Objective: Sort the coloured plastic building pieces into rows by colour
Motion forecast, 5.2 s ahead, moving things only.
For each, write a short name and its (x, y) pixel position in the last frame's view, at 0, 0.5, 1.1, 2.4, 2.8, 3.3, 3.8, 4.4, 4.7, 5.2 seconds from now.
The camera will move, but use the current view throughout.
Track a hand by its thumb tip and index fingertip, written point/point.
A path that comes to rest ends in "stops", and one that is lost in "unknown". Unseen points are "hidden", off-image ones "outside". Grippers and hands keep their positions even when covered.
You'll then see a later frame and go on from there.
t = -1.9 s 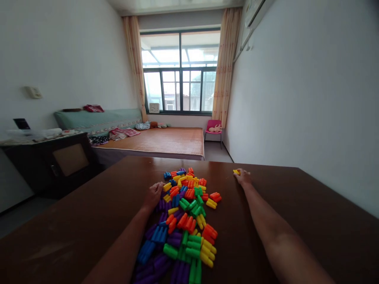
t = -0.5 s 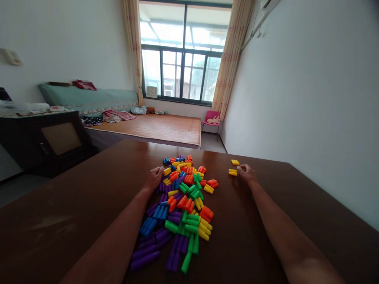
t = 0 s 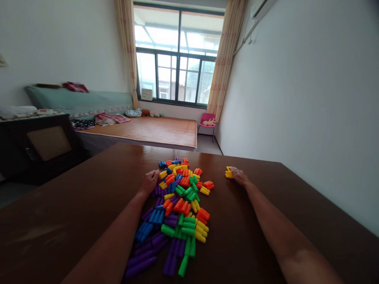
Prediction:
yellow building piece: (229, 174) (226, 174) (246, 177) (242, 184) (239, 181) stops
yellow building piece: (201, 231) (201, 231) (201, 231) (201, 231) (201, 231) (201, 231) (201, 231) (203, 234) (207, 227) (235, 193)
left hand: (159, 171)/(161, 177) (159, 171)/(161, 176) (160, 171)/(161, 176) (162, 172)/(161, 173) (152, 176)/(155, 175) (154, 177)/(157, 178) stops
right hand: (232, 168)/(228, 167) (228, 175)/(228, 173) (246, 176)/(245, 174) (247, 188)/(244, 180) (243, 184)/(242, 178) (226, 181)/(227, 175) (229, 187)/(225, 182) (203, 234)/(203, 221) (208, 239)/(204, 222) (234, 197)/(238, 193)

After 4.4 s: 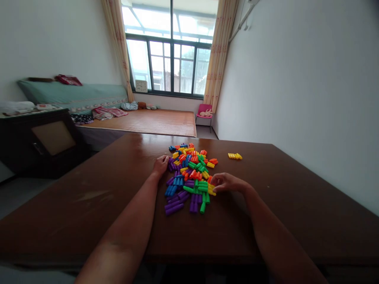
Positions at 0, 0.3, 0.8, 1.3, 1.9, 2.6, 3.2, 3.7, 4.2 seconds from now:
yellow building piece: (212, 190) (214, 186) (233, 165) (235, 166) (237, 164) (231, 155) stops
right hand: (212, 189)/(211, 183) (216, 193)/(212, 183) (232, 168)/(236, 165) (236, 169)/(238, 166) (235, 167)/(239, 166) (231, 155)/(234, 155) (188, 160)/(186, 156) (176, 153)/(172, 152) (169, 157)/(169, 154)

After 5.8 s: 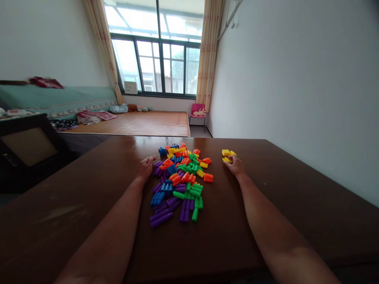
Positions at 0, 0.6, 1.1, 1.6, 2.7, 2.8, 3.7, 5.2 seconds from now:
yellow building piece: (227, 160) (218, 155) stops
yellow building piece: hidden hidden hidden hidden (230, 157) (236, 160) (235, 168) (224, 160)
right hand: (225, 162)/(228, 159) (218, 156)/(219, 153) (197, 158)/(196, 156) (175, 152)/(173, 150) (227, 159)/(228, 156) (233, 161)/(233, 158) (233, 166)/(236, 165) (208, 166)/(205, 163)

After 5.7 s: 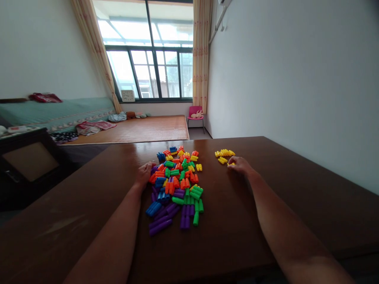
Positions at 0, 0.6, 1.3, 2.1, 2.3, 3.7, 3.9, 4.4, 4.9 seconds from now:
yellow building piece: (199, 167) (199, 167) (199, 167) (209, 169) (219, 168) hidden hidden hidden hidden
yellow building piece: hidden hidden hidden hidden hidden (192, 168) (196, 169) (217, 163) (213, 162)
right hand: (229, 166)/(229, 165) (228, 158)/(227, 156) (231, 162)/(230, 160) (209, 172)/(207, 169) (219, 171)/(219, 170) (201, 169)/(194, 165) (198, 173)/(192, 168) (218, 163)/(214, 163) (214, 162)/(212, 155)

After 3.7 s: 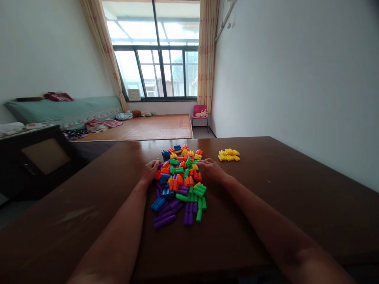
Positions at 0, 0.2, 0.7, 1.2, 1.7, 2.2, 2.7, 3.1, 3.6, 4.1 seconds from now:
yellow building piece: (195, 166) (199, 167) (221, 162) (217, 161) (213, 159) (208, 160) (197, 162) (211, 166) (216, 166) (223, 157)
green building piece: hidden hidden (220, 168) (216, 168) (211, 165) (204, 165) (190, 165) (173, 166) (156, 166) hidden
left hand: (160, 161)/(162, 163) (160, 161)/(162, 163) (160, 161)/(162, 163) (160, 161)/(162, 163) (160, 161)/(162, 163) (160, 161)/(162, 163) (186, 165)/(188, 161) (177, 161)/(179, 161) (153, 161)/(156, 162) (155, 162)/(158, 164)
right hand: (204, 167)/(197, 163) (202, 172)/(195, 167) (221, 162)/(218, 162) (218, 160)/(216, 154) (215, 157)/(214, 155) (212, 159)/(212, 157) (203, 162)/(203, 160) (210, 162)/(210, 161) (215, 169)/(212, 166) (230, 157)/(229, 155)

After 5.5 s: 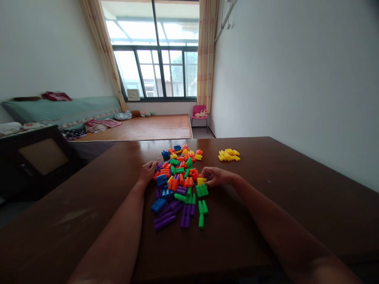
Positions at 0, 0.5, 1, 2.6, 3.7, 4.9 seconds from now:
yellow building piece: (202, 181) (220, 169) (222, 166) hidden hidden hidden
right hand: (205, 186)/(203, 180) (216, 166)/(214, 166) (220, 168)/(219, 163) (200, 163)/(199, 161) (188, 151)/(190, 148) (197, 157)/(196, 153)

